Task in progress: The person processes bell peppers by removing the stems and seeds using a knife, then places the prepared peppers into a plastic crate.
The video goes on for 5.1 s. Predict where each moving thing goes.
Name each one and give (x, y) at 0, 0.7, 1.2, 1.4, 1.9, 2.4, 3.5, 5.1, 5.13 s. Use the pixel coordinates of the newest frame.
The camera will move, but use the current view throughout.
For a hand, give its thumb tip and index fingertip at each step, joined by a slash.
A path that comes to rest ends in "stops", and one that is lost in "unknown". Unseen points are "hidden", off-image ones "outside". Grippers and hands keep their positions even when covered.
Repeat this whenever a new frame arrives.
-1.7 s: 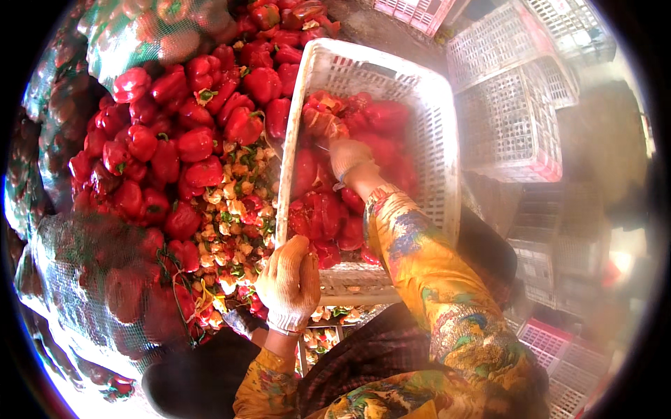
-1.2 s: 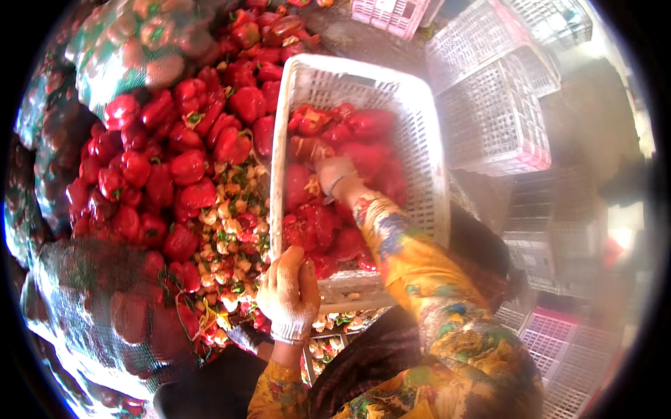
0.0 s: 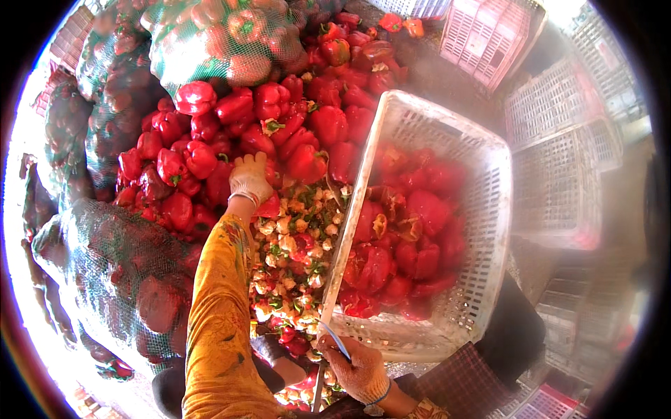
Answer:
curved knife: (337, 343) (336, 327) (350, 319) (357, 325) (428, 269) (515, 311) (388, 333) (400, 327) (404, 327)
red bell pepper: (262, 174) (307, 326) (320, 324) (312, 310) (308, 297) (382, 202) hidden hidden hidden
pale pepper core with seeds: hidden hidden hidden hidden (386, 262) (471, 313) hidden hidden hidden
left hand: (266, 182)/(261, 160) (317, 350)/(302, 300) (293, 297)/(300, 303) (280, 281)/(294, 285) (265, 272)/(282, 269) (353, 201)/(352, 195) (261, 217)/(255, 205) (181, 164)/(160, 161) (184, 165)/(163, 159)
right hand: (328, 348)/(324, 341) (331, 336)/(329, 323) (334, 332)/(336, 324) (336, 334)/(337, 327) (408, 263)/(399, 272) (502, 318)/(484, 316) (368, 342)/(369, 337) (371, 334)/(379, 318) (374, 334)/(383, 316)

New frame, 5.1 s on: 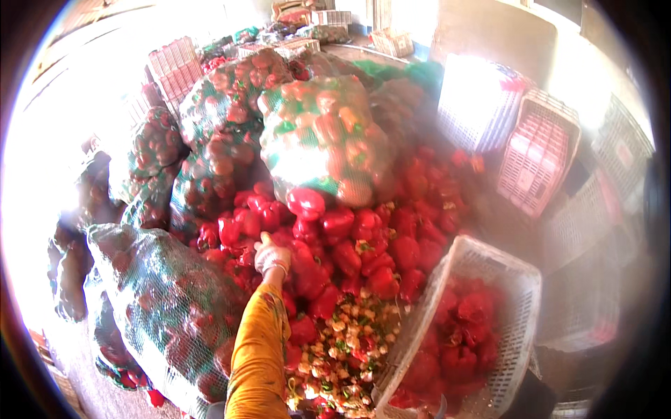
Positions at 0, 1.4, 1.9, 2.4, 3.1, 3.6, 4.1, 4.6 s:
curved knife: (442, 409) (407, 382) (413, 371) (408, 372) hidden hidden hidden (425, 397)
red bell pepper: (279, 241) (386, 385) (388, 392) (381, 390) outside hidden hidden hidden
left hand: (283, 250)/(264, 237) (382, 383)/(380, 374) (380, 375)/(383, 380) (372, 373)/(365, 377) (437, 407)/(430, 412) (476, 398)/(469, 390) (475, 387)/(467, 377) (337, 330)/(334, 326)
right hand: (416, 413)/(428, 400) (404, 395)/(404, 389) (399, 381)/(392, 380) (396, 389)/(401, 383) (405, 380)/(409, 363) (399, 371)/(399, 360) (435, 367)/(430, 363) (416, 406)/(419, 393)

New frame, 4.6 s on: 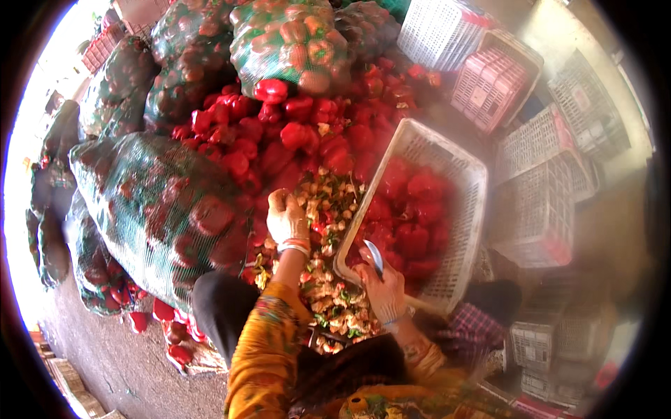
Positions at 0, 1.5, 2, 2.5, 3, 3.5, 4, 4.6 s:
curved knife: (374, 257) (345, 271) (346, 259) (357, 258) (397, 271) (397, 299) (403, 279) hidden
red bell pepper: (275, 205) (319, 275) (328, 276) (339, 270) (321, 256) (420, 194) (420, 194) hidden
red bell pepper: (338, 159) (338, 159) (338, 159) (338, 159) (338, 159) (336, 161) (329, 173) (342, 262)
left hand: (291, 194)/(288, 191) (303, 259)/(309, 254) (320, 247)/(322, 256) (320, 237)/(324, 247) (288, 233)/(301, 235) (342, 174)/(326, 154) (340, 185)/(316, 170) (341, 273)/(327, 238)
right hand: (367, 265)/(369, 254) (339, 280)/(342, 270) (340, 268)/(343, 268) (357, 265)/(363, 270) (386, 278)/(381, 283) (386, 290)/(387, 288) (392, 278)/(391, 278) (350, 261)/(348, 253)

